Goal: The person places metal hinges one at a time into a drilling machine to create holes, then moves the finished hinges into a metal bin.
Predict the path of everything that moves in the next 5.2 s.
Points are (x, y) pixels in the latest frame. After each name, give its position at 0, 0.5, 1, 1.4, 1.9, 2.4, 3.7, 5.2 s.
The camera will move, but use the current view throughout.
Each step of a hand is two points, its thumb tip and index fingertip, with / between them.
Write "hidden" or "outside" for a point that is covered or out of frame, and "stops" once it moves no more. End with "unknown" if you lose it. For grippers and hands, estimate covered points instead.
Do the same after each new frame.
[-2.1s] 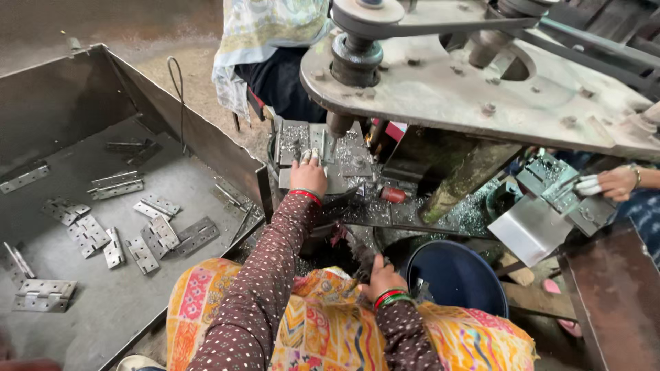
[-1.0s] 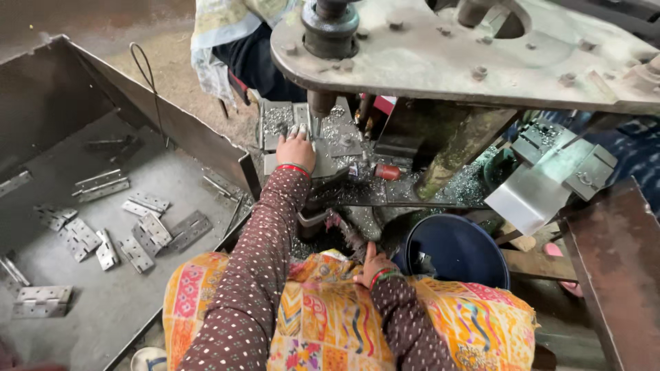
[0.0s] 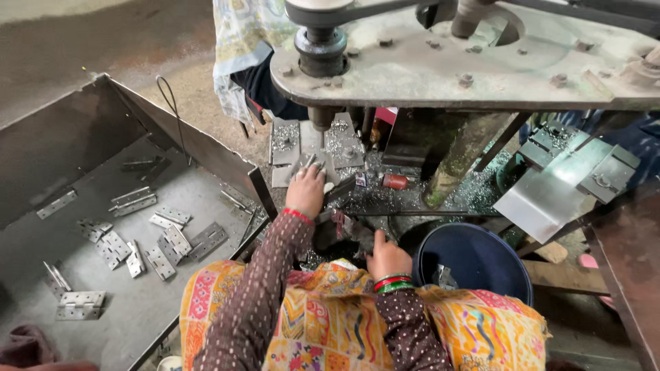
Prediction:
steel butt hinge: (312, 168) (311, 161) (312, 156) (310, 151) (310, 146) (306, 140) (309, 135) (309, 135)
steel butt hinge: (177, 240) (177, 240) (177, 240) (177, 240) (177, 240) (177, 240) (178, 250) (311, 173)
left hand: (323, 179)/(317, 165) (319, 177)/(314, 169) (320, 170)/(315, 166) (317, 174)/(314, 168) (316, 167)/(313, 162) (315, 168)/(313, 165) (193, 258)/(169, 249) (328, 199)/(318, 180)
right hand: (367, 255)/(381, 234) (369, 255)/(380, 235) (365, 264)/(383, 235) (364, 286)/(385, 251) (366, 281)/(384, 246) (363, 281)/(381, 251) (376, 255)/(385, 236) (368, 260)/(379, 238)

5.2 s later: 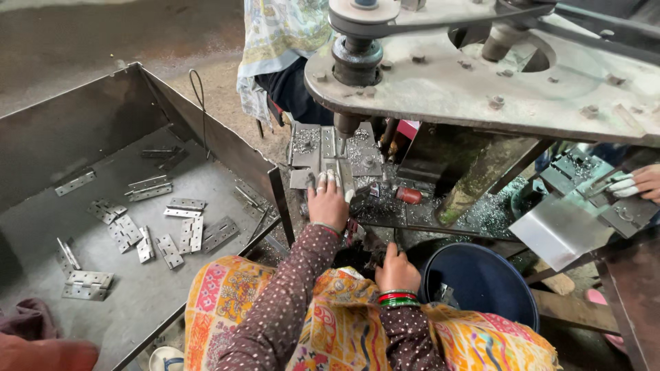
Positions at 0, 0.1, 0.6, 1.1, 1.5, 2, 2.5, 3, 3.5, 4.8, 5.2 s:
steel butt hinge: (332, 173) (331, 169) (330, 159) (329, 159) (328, 153) (326, 140) (328, 134) (335, 181) (332, 166) (331, 159) (328, 152)
left hand: (345, 200)/(337, 181) (339, 188)/(336, 178) (336, 178)/(332, 173) (340, 176)/(333, 172) (335, 174)/(334, 168) (336, 161)/(332, 156) (334, 159)/(333, 160) (338, 204)/(336, 194) (335, 167)/(333, 160) (333, 183)/(332, 178) (335, 178)/(332, 172)
right hand: (379, 266)/(392, 245) (379, 266)/(392, 247) (374, 271)/(395, 251) (372, 292)/(396, 262) (373, 293)/(395, 257) (371, 295)/(395, 258) (371, 289)/(393, 260) (385, 267)/(393, 247) (378, 264)/(391, 244) (378, 275)/(398, 251) (374, 282)/(395, 257)

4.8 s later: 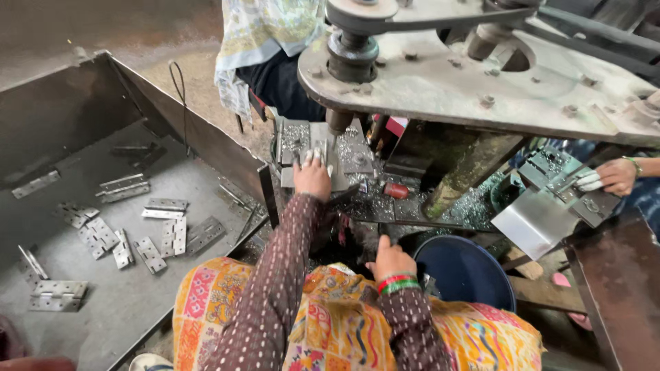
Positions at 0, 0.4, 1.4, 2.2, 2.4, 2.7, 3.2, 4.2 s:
steel butt hinge: (321, 154) (317, 147) (317, 138) stops
steel butt hinge: (174, 236) (174, 236) (174, 236) (170, 241) (170, 226) (266, 164) (323, 169) (319, 151)
left hand: (323, 178)/(321, 173) (325, 173)/(321, 167) (327, 170)/(328, 163) (172, 243)/(167, 238) (177, 233)/(163, 222) (270, 166)/(267, 155) (328, 181)/(324, 173) (325, 168)/(323, 165)
right hand: (370, 269)/(389, 245) (366, 277)/(386, 251) (365, 284)/(385, 261) (378, 264)/(393, 248) (376, 264)/(392, 249) (374, 265)/(390, 247) (373, 265)/(388, 250) (361, 293)/(386, 256)

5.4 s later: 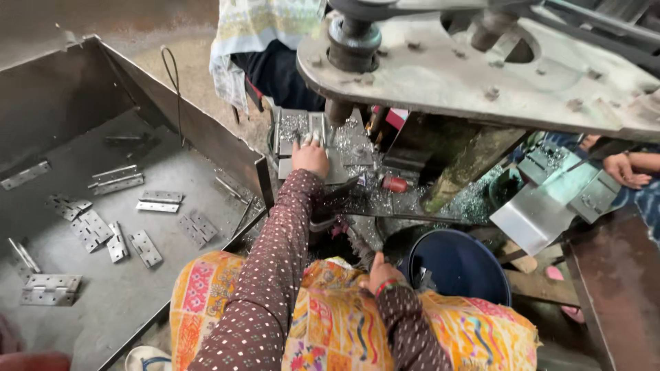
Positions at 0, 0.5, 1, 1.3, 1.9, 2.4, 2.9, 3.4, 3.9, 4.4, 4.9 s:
steel butt hinge: (318, 129) (336, 182) (316, 165) (320, 169) (320, 156) (319, 151) (319, 147) (319, 139) (319, 135) stops
left hand: (321, 155)/(321, 155) (331, 197)/(331, 185) (317, 184)/(314, 170) (330, 195)/(320, 179) (327, 173)/(320, 167) (327, 171)/(320, 169) (327, 176)/(323, 173) (322, 169)/(319, 167) (325, 160)/(322, 158) (177, 217)/(175, 214) (147, 263)/(139, 256)
right hand: (363, 282)/(379, 259) (373, 260)/(384, 244) (374, 262)/(383, 243) (374, 261)/(384, 242) (360, 274)/(382, 249) (359, 284)/(381, 253) (358, 288)/(380, 258) (358, 288)/(381, 254) (360, 295)/(385, 258) (377, 267)/(392, 249) (376, 266)/(390, 251)

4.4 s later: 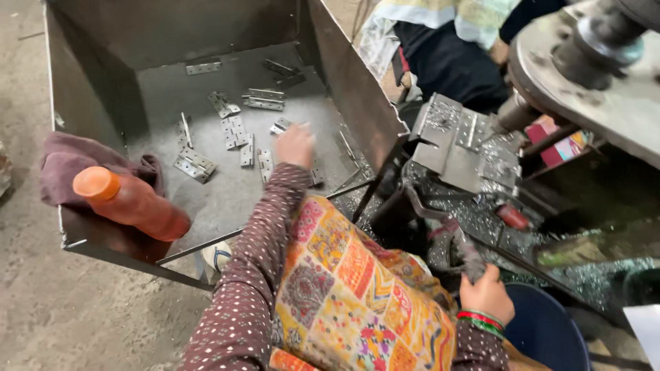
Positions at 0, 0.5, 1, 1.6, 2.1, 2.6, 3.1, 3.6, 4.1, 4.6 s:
cloth-wrapped drill lever: (467, 253) (468, 253) (459, 256) (462, 253) (455, 249) (446, 253) (446, 253) (447, 254) (451, 253) (461, 250)
steel butt hinge: (265, 165) (274, 163) (343, 140) (465, 160) (473, 140) (468, 138) (472, 129) (472, 126) (473, 121) (462, 151)
left hand: (311, 140)/(311, 137) (264, 167)/(261, 159) (329, 141)/(332, 126) (454, 184)/(456, 168) (472, 162)/(460, 153) (458, 164)/(453, 156) (462, 154)/(458, 150) (461, 152)/(456, 149) (458, 151)/(454, 150) (450, 182)/(449, 172)
right hand: (464, 275)/(490, 268) (463, 273)/(486, 268) (455, 275)/(480, 268) (458, 275)/(482, 267) (443, 280)/(476, 266) (430, 283)/(468, 266) (428, 290)/(465, 273) (433, 286)/(468, 271) (435, 287)/(469, 274) (460, 274)/(480, 265)

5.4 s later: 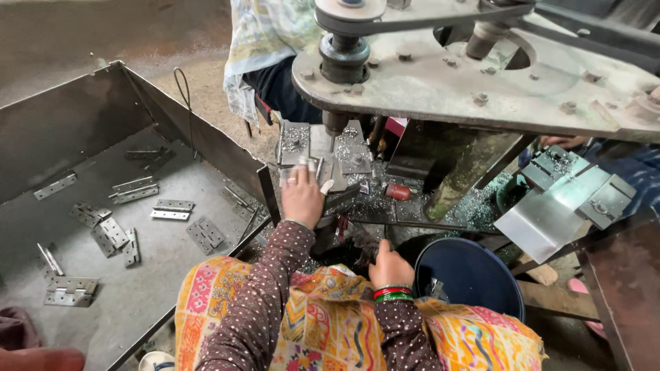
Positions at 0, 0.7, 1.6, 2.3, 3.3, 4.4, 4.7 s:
cloth-wrapped drill lever: (366, 242) (368, 246) (368, 246) (368, 257) (373, 246) (367, 247) (367, 244)
steel butt hinge: (312, 170) (324, 152) (321, 150) (320, 142) stops
dark steel butt hinge: (205, 234) (205, 234) (205, 234) (205, 234) (198, 234) (298, 182) (322, 175)
left hand: (325, 188)/(312, 167) (329, 172)/(324, 171) (326, 182)/(325, 178) (329, 166)/(327, 167) (201, 239)/(196, 216) (297, 200)/(307, 190) (328, 193)/(328, 173)
right hand: (373, 263)/(385, 247) (369, 281)/(389, 254) (369, 272)/(389, 249) (369, 288)/(390, 256) (377, 265)/(393, 250) (368, 265)/(386, 250) (372, 267)/(386, 251)

